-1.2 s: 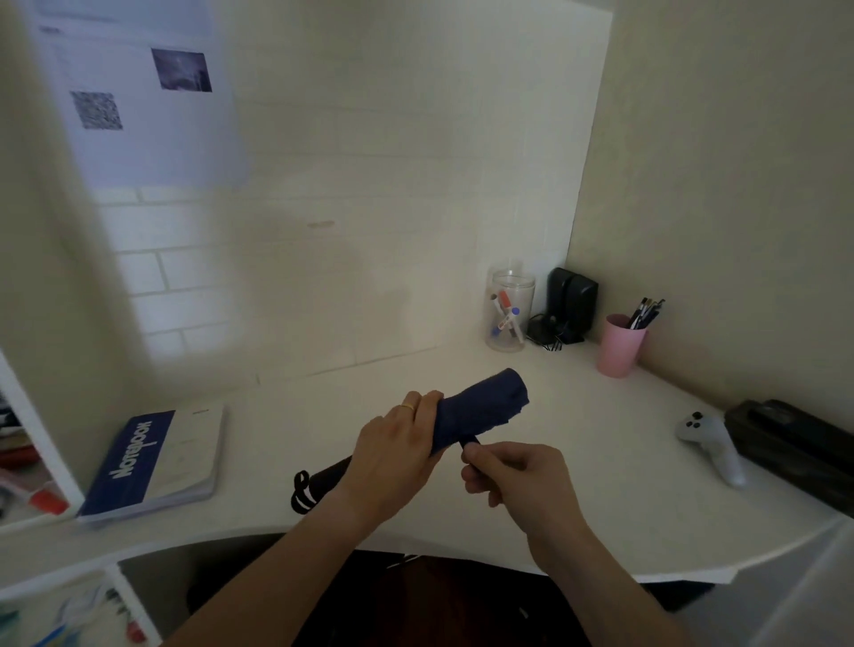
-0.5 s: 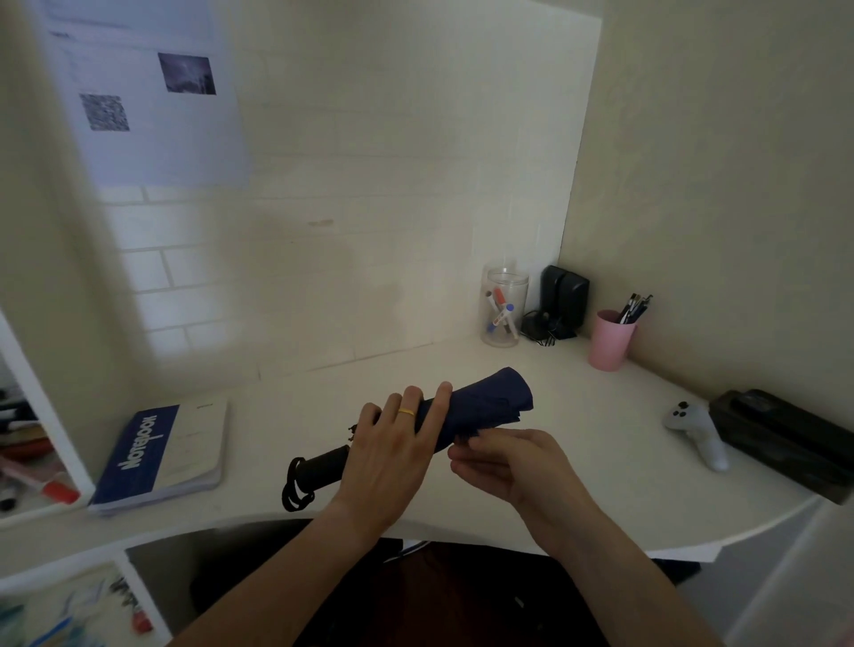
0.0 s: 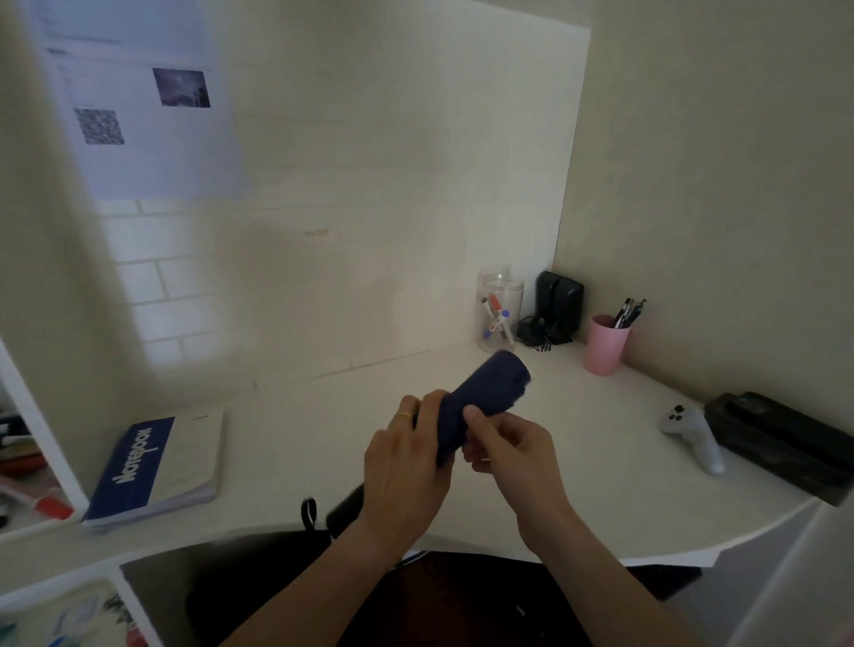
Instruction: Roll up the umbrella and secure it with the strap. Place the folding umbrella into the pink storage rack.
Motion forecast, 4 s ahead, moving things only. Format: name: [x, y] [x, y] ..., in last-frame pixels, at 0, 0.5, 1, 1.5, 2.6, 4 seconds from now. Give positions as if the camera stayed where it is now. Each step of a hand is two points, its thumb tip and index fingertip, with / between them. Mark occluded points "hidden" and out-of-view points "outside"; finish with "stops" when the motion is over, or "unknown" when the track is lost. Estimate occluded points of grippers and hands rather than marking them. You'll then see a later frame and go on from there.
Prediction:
navy folding umbrella: [438, 435] [435, 410] [439, 398] [475, 452] outside outside
left hand: [456, 439]/[443, 398] [445, 373]/[451, 371] [409, 349]/[435, 357] [420, 409]/[405, 414] outside outside
right hand: [472, 408]/[466, 435] [448, 447]/[444, 476] [474, 426]/[463, 463] [536, 460]/[528, 462] outside outside

